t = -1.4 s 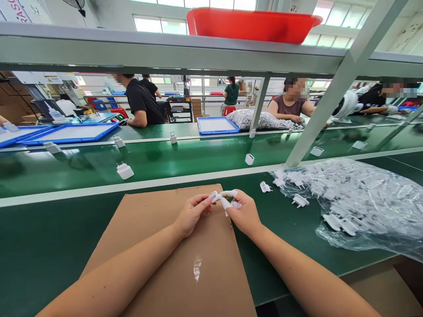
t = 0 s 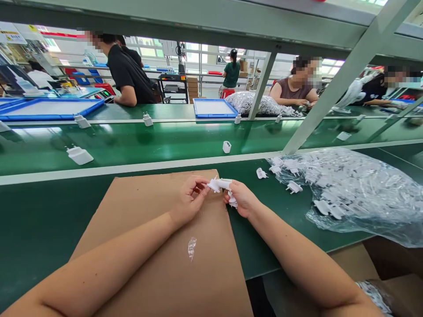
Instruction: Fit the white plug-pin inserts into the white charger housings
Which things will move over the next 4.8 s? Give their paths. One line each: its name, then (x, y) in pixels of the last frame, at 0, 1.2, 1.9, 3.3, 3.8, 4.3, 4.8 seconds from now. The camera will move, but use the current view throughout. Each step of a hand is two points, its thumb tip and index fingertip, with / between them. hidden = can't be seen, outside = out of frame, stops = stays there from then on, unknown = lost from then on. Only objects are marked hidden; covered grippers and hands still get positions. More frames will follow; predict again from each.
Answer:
white charger housing: (227, 147) (213, 152) (206, 193) (199, 169) (179, 148) (111, 152) (111, 152)
white plug-pin insert: (214, 185) (218, 196) (209, 191) (196, 163) (178, 143) (105, 145) (105, 145)
white plug-pin insert: hidden hidden hidden hidden (231, 182) (217, 189) (216, 188)
handful of white plug-pin inserts: (233, 201) (216, 203) (231, 191) (239, 191) (239, 194) (232, 204) (232, 203)
left hand: (210, 188)/(209, 183) (213, 155)/(213, 152) (215, 197)/(212, 188) (200, 169)/(197, 169) (185, 150)/(172, 146) (217, 196)/(216, 189) (213, 190)/(211, 192)
right hand: (220, 185)/(219, 185) (215, 201)/(211, 196) (218, 189)/(213, 182) (230, 168)/(227, 172) (231, 166)/(228, 176) (213, 188)/(214, 187) (214, 189)/(214, 189)

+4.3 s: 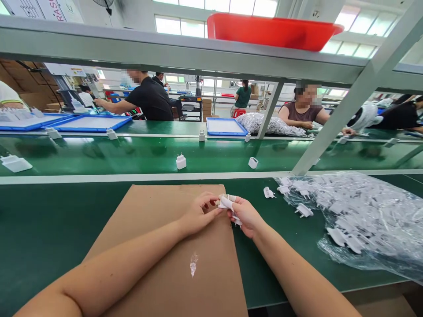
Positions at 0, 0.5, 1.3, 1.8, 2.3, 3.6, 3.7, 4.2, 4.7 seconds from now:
white charger housing: (252, 163) (252, 163) (252, 163) (252, 163) (252, 163) (203, 164) (204, 164) (221, 210) (215, 209)
white plug-pin insert: (223, 203) (222, 203) (222, 207) (221, 209) (221, 209) (219, 211) (226, 197) (229, 196) (231, 199)
left hand: (223, 211)/(222, 204) (219, 204)/(217, 206) (219, 209)/(217, 211) (218, 209)/(216, 212) (217, 210)/(216, 212) (203, 168)/(205, 161) (206, 168)/(205, 163) (229, 219)/(222, 207) (225, 217)/(222, 210)
right hand: (219, 202)/(221, 202) (220, 203)/(220, 203) (218, 205)/(217, 204) (219, 210)/(217, 205) (217, 211)/(216, 207) (221, 216)/(214, 210) (223, 200)/(221, 195) (226, 195)/(226, 192) (226, 199)/(229, 188)

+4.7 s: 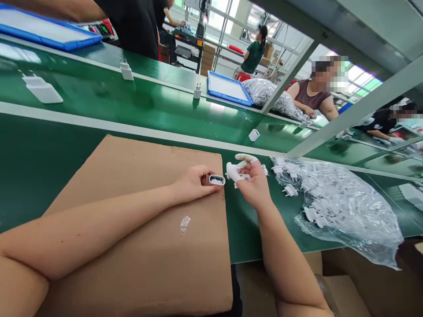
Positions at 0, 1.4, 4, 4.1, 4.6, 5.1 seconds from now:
white charger housing: (217, 180) (216, 183) (242, 183) (247, 184) (222, 180) (216, 181)
white plug-pin insert: (231, 171) (222, 180) (233, 164) (235, 165) (228, 170) (223, 171)
left hand: (221, 188)/(218, 181) (218, 186)/(218, 170) (216, 180)/(211, 165) (219, 182)/(212, 171) (219, 187)/(216, 179) (217, 188)/(222, 173)
right hand: (227, 171)/(231, 159) (222, 184)/(214, 177) (232, 172)/(232, 165) (231, 172)/(232, 165) (228, 174)/(224, 167) (226, 175)/(223, 168)

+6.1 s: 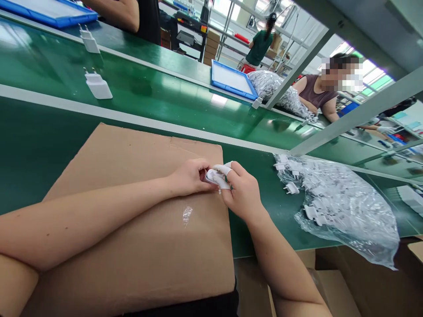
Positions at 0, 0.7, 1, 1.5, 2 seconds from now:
right hand: (224, 180)/(215, 170) (224, 180)/(215, 171) (222, 181)/(215, 177) (222, 181)/(214, 174) (221, 183)/(215, 181)

